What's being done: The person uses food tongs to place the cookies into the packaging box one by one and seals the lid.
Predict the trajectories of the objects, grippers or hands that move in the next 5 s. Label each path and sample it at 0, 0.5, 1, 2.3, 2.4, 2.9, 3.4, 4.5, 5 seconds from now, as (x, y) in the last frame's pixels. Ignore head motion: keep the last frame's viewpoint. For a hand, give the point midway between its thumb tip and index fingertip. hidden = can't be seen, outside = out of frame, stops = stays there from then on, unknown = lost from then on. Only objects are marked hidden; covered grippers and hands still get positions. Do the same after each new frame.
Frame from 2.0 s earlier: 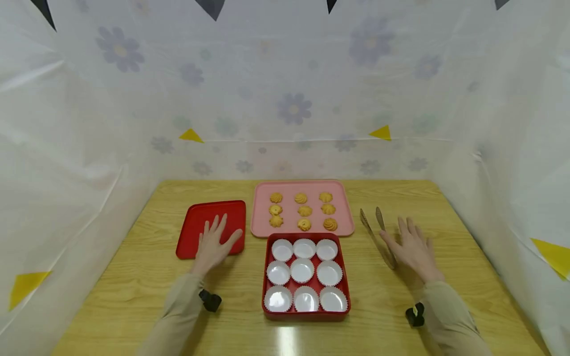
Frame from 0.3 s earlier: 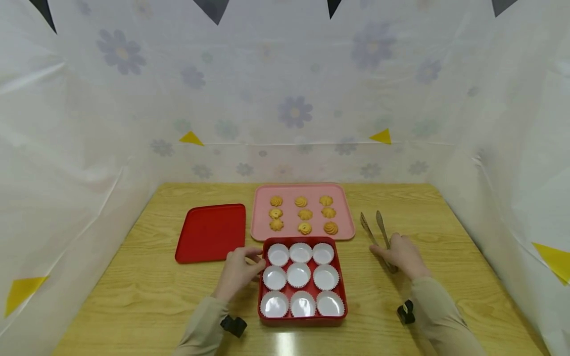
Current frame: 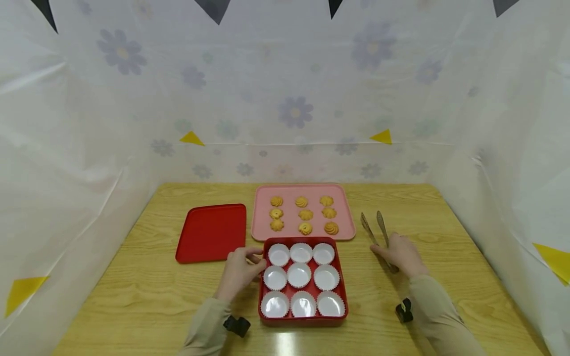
metal food tongs: (380, 240) (381, 241) (381, 234) (358, 232) (356, 232) (349, 232) stops
right hand: (382, 250) (384, 248) (388, 245) (366, 243) (364, 243) (358, 242) stops

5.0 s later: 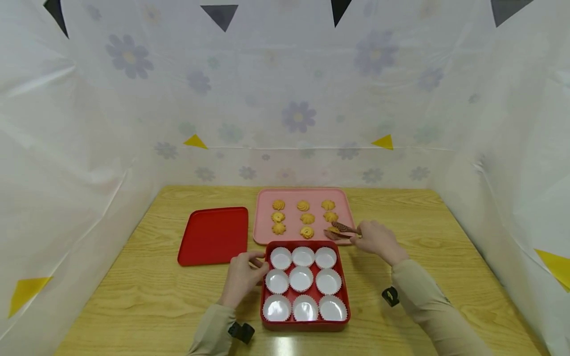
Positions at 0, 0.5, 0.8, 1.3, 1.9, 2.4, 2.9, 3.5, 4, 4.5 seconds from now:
metal food tongs: (348, 233) (348, 227) (338, 226) (316, 245) (307, 251) (302, 252) (301, 253) (310, 249) (328, 234) (347, 227)
round swirl cookie: (333, 229) (333, 223) (317, 222) (294, 245) (285, 253) (282, 255) (281, 259) stops
right hand: (359, 242) (357, 237) (346, 233) (328, 252) (318, 256) (313, 256) (314, 259) (318, 256) (337, 242) (355, 234)

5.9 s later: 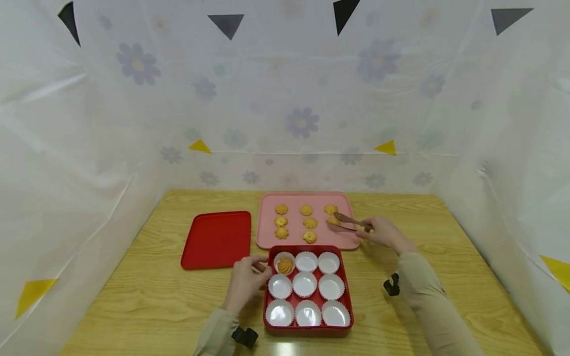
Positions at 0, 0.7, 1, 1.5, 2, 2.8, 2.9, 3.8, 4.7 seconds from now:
metal food tongs: (351, 225) (349, 225) (349, 225) (350, 224) (351, 224) (348, 234) (347, 235) (336, 254) (327, 257)
flower-shaped cookie: (334, 222) (334, 220) (334, 220) (334, 218) (332, 215) (322, 224) (321, 227) (309, 254) (305, 259)
right hand: (360, 232) (359, 233) (359, 233) (359, 233) (358, 231) (356, 241) (355, 244) (346, 262) (343, 267)

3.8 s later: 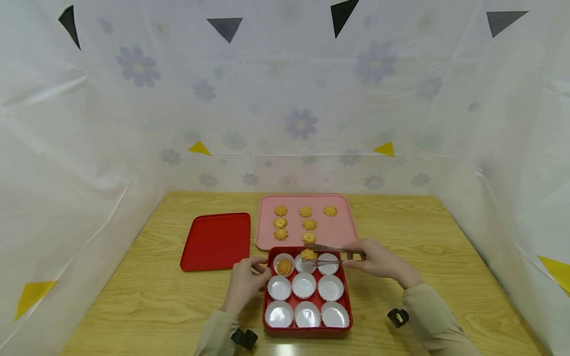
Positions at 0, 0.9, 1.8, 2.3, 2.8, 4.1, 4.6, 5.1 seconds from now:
metal food tongs: (335, 255) (326, 258) (328, 256) (335, 245) (348, 231) (345, 214) stops
flower-shaped cookie: (308, 255) (305, 260) (305, 267) stops
right hand: (345, 263) (342, 268) (343, 266) (344, 251) (354, 238) (352, 223) stops

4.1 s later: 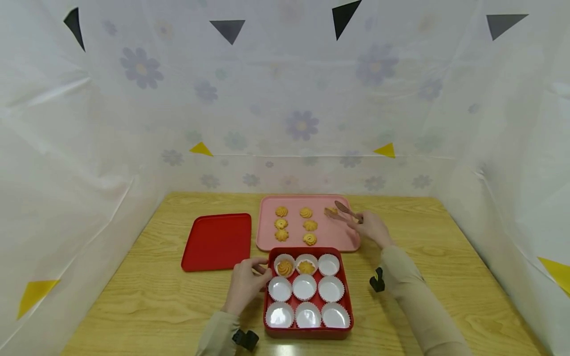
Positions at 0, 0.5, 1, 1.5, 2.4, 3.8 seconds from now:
metal food tongs: (346, 215) (345, 215) (343, 215) (343, 213) (345, 214) (356, 227)
right hand: (352, 224) (353, 226) (352, 224) (351, 221) (355, 225) (363, 235)

